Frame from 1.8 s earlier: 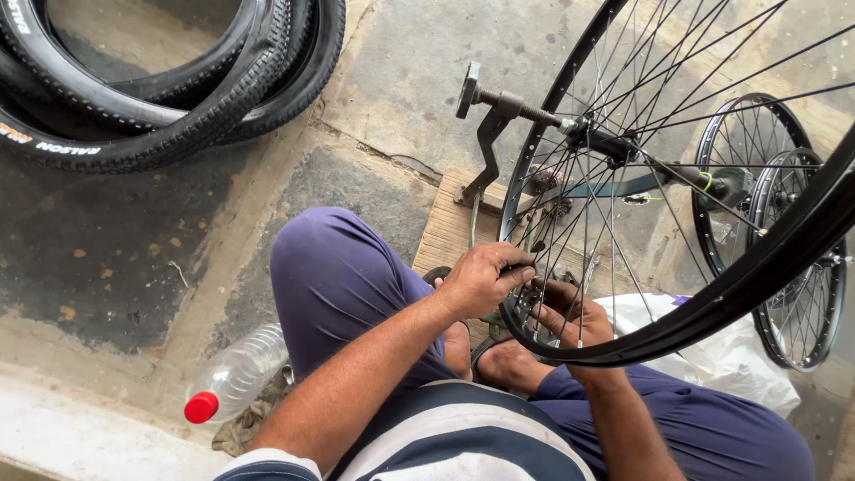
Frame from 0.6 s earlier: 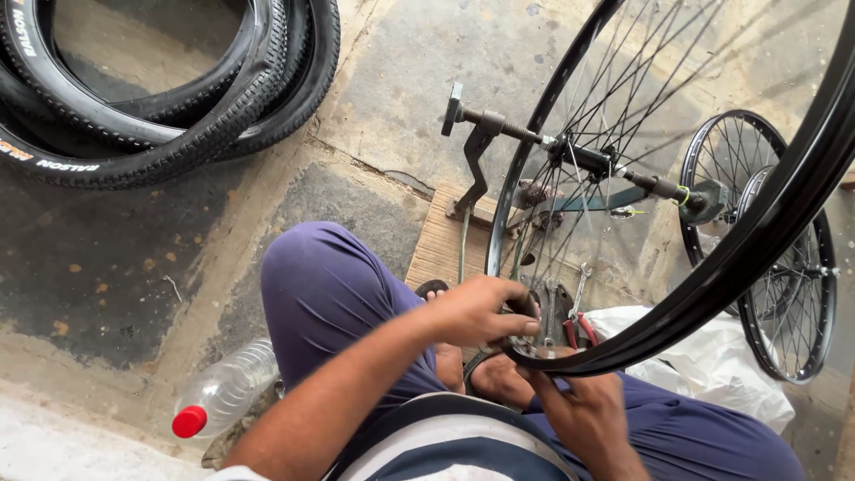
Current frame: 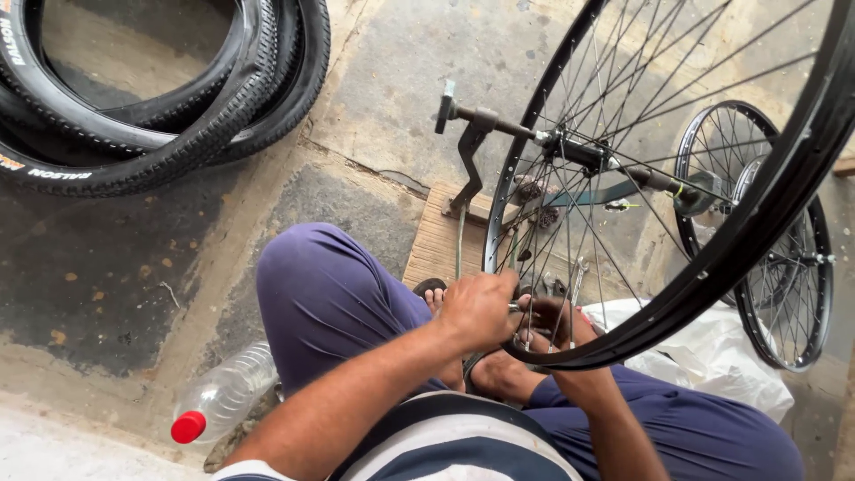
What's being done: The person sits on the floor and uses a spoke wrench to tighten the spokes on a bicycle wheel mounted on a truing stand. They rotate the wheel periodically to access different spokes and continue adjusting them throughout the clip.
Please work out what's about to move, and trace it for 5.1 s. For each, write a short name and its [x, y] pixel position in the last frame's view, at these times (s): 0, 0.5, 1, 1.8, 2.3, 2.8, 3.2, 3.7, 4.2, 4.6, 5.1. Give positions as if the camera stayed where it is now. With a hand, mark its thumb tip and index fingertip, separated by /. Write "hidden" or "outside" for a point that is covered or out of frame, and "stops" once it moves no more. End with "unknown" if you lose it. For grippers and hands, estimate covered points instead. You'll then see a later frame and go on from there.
round silver spoke wrench: [518, 309] [543, 303] [516, 306] [517, 296] [518, 314] [519, 303] [540, 332] [542, 305] [543, 285] [543, 287] [518, 308]
left hand: [522, 314]/[507, 289] [508, 275]/[508, 266] [518, 316]/[527, 296] [520, 269]/[511, 224] [520, 265]/[511, 223] [519, 264]/[512, 218] [528, 284]/[527, 261] [512, 246]/[505, 233] [489, 353]/[498, 327] stops
right hand: [528, 335]/[531, 308] [553, 303]/[553, 284] [525, 326]/[527, 304] [526, 291]/[521, 280] [524, 310]/[516, 299] [496, 311]/[520, 298] [567, 337]/[537, 311] [497, 317]/[492, 297] [547, 291]/[551, 289] [548, 294]/[551, 283] [514, 329]/[512, 314]

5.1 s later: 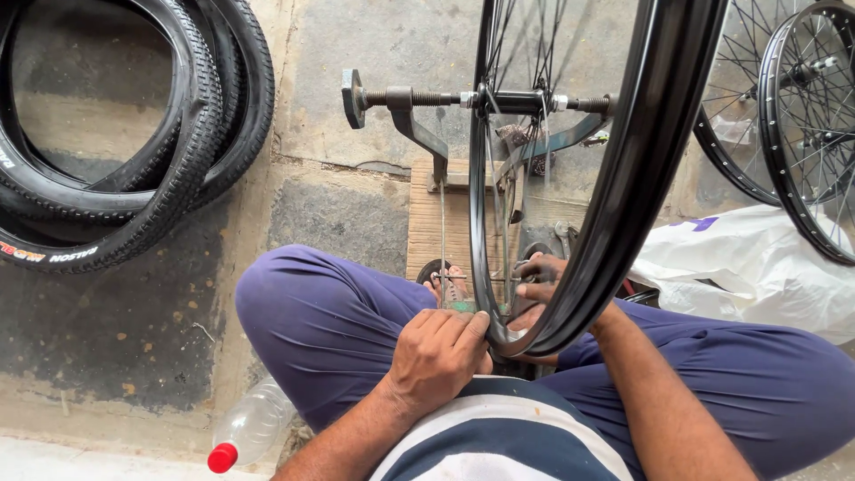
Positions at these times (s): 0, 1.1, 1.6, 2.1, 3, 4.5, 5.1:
black spoked bicycle wheel: [518, 102] [519, 101] [525, 98] [522, 102] [519, 102] [546, 89] [546, 90]
left hand: [480, 343]/[483, 314] [486, 347]/[480, 316] [454, 281]/[452, 280] [456, 280]/[455, 268] [481, 343]/[483, 313] [510, 250]/[502, 224] [511, 254]/[501, 226]
right hand: [524, 294]/[521, 279] [529, 265]/[527, 282] [527, 256]/[526, 272] [526, 258]/[529, 268] [523, 258]/[525, 273] [518, 273]/[511, 260] [492, 271]/[511, 252]

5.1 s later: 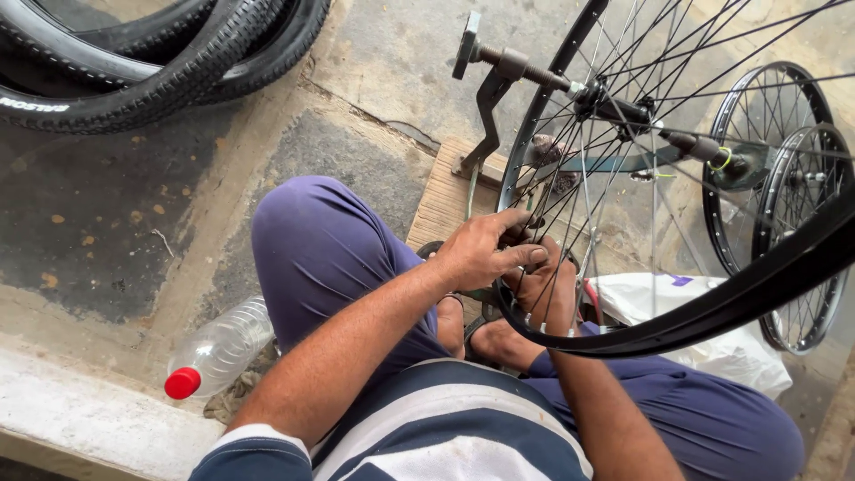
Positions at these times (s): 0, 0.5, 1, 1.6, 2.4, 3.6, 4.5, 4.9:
black spoked bicycle wheel: [624, 112] [623, 112] [624, 112] [625, 110] [624, 112] [625, 111] [614, 113] [599, 112]
round silver spoke wrench: hidden [538, 307] [529, 281] [523, 278] [525, 283] hidden hidden [497, 275]
left hand: [544, 256]/[531, 226] [559, 266]/[542, 245] [540, 234]/[530, 215] [550, 251]/[532, 199] [548, 254]/[532, 202] [537, 231]/[533, 221] [525, 282]/[512, 260] [529, 260]/[519, 236]
right hand: [504, 267]/[526, 254] [544, 309]/[539, 266] [539, 283]/[532, 264] [534, 283]/[530, 260] [524, 291]/[521, 269] [541, 272]/[533, 251] [532, 278]/[528, 261] [507, 265]/[501, 254]

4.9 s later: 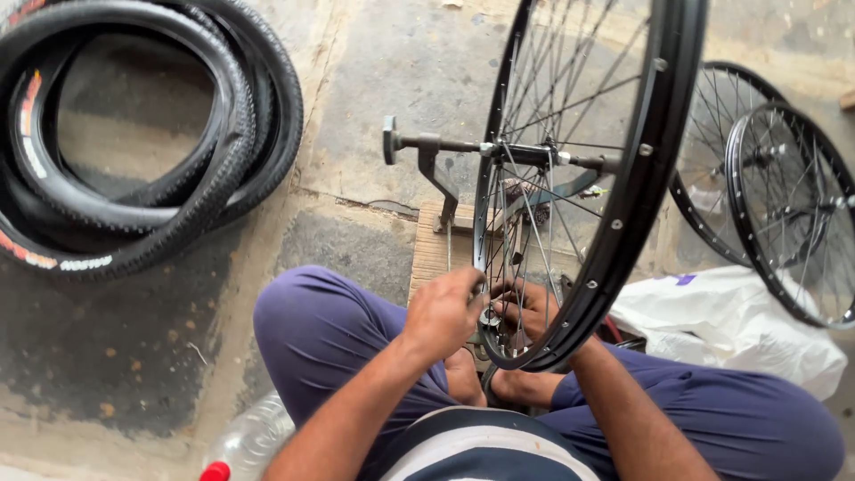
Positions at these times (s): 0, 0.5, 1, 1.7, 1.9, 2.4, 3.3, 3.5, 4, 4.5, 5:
black spoked bicycle wheel: [529, 154] [530, 155] [527, 155] [529, 155] [533, 153] [535, 152] [535, 154] [551, 149] [554, 146] [553, 146] [531, 151]
round silver spoke wrench: [490, 315] hidden hidden hidden hidden hidden [527, 302] [519, 302] [529, 311] [541, 322] [557, 336]
left hand: [499, 295]/[487, 276] [492, 368]/[501, 337] [481, 366]/[489, 337] [485, 363]/[490, 336] [511, 372]/[501, 344] [523, 371]/[511, 352] [488, 271]/[483, 254] [513, 281]/[493, 242] [513, 281]/[496, 244] [514, 282]/[496, 243] [539, 278]/[530, 273]
right hand: [495, 304]/[490, 295] [531, 319]/[539, 299] [534, 317]/[531, 305] [515, 326]/[511, 295] [518, 312]/[517, 307] [512, 315]/[520, 318] [536, 311]/[532, 288] [524, 310]/[517, 285] [514, 303]/[511, 295] [500, 297]/[514, 285] [580, 339]/[541, 300]

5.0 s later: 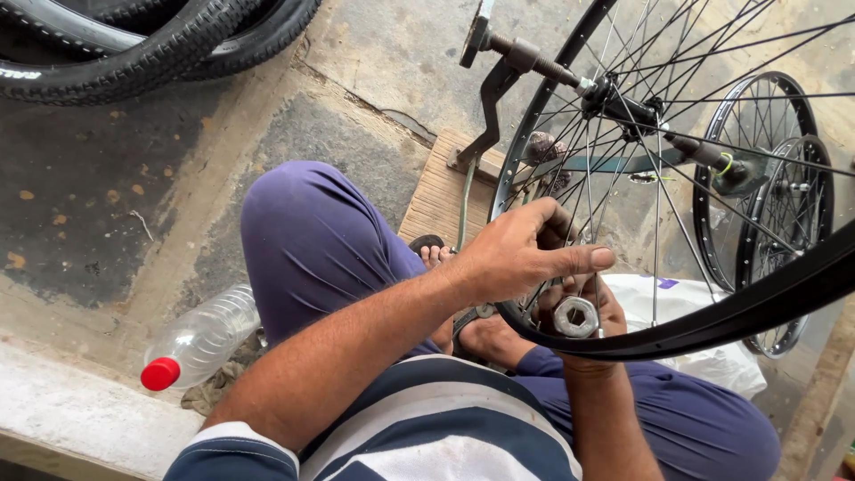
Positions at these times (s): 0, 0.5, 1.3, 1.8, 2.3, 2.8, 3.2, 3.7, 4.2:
black spoked bicycle wheel: [629, 110] [631, 111] [623, 113] [623, 109] [624, 109] [622, 108] [601, 111] [613, 113] [586, 114]
round silver spoke wrench: [576, 317] [568, 318] [547, 309] [535, 303] hidden hidden hidden hidden [543, 258]
left hand: [600, 258]/[564, 244] [597, 261]/[565, 235] [536, 256]/[522, 214] [563, 260]/[540, 232] [533, 238]/[530, 226] [514, 287]/[514, 259] [513, 264]/[497, 250] [602, 357]/[597, 323] [485, 326]/[498, 301]
right hand: [600, 326]/[571, 276] [583, 290]/[566, 281] [546, 242]/[517, 241] [546, 312]/[527, 283] [532, 277]/[534, 248] [527, 290]/[534, 264] [514, 264]/[509, 254] [535, 255]/[535, 242] [551, 260]/[556, 251]

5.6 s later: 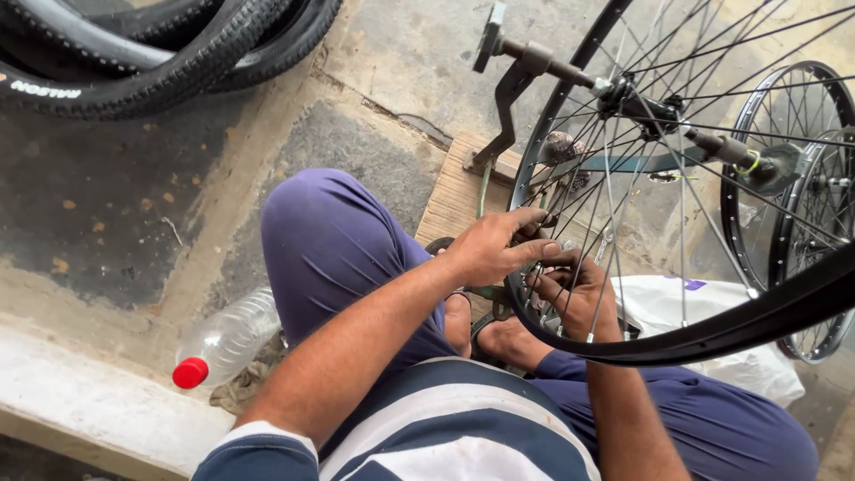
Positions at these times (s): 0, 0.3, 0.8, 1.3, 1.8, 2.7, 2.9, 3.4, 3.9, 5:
black spoked bicycle wheel: [647, 110] [648, 112] [648, 111] [627, 117] [627, 117] [627, 117] [627, 117] [627, 117] [627, 117] [645, 112]
round silver spoke wrench: hidden [531, 273] [457, 215] hidden hidden hidden hidden [248, 207] [560, 337] hidden
left hand: [555, 249]/[542, 215] [557, 250]/[544, 217] [556, 249]/[543, 216] [408, 93]/[409, 73] [318, 186]/[286, 158] [375, 282]/[390, 258] [377, 286]/[380, 266] [254, 231]/[223, 207] [535, 305]/[542, 290] [543, 242]/[544, 230]
right hand: [535, 278]/[542, 266] [538, 277]/[540, 264] [530, 281]/[528, 264] [541, 266]/[548, 257] [550, 265]/[563, 257] [479, 314]/[496, 291] [526, 320]/[543, 289] [529, 409]/[527, 367] [577, 350]/[575, 330] [543, 268]/[544, 259]

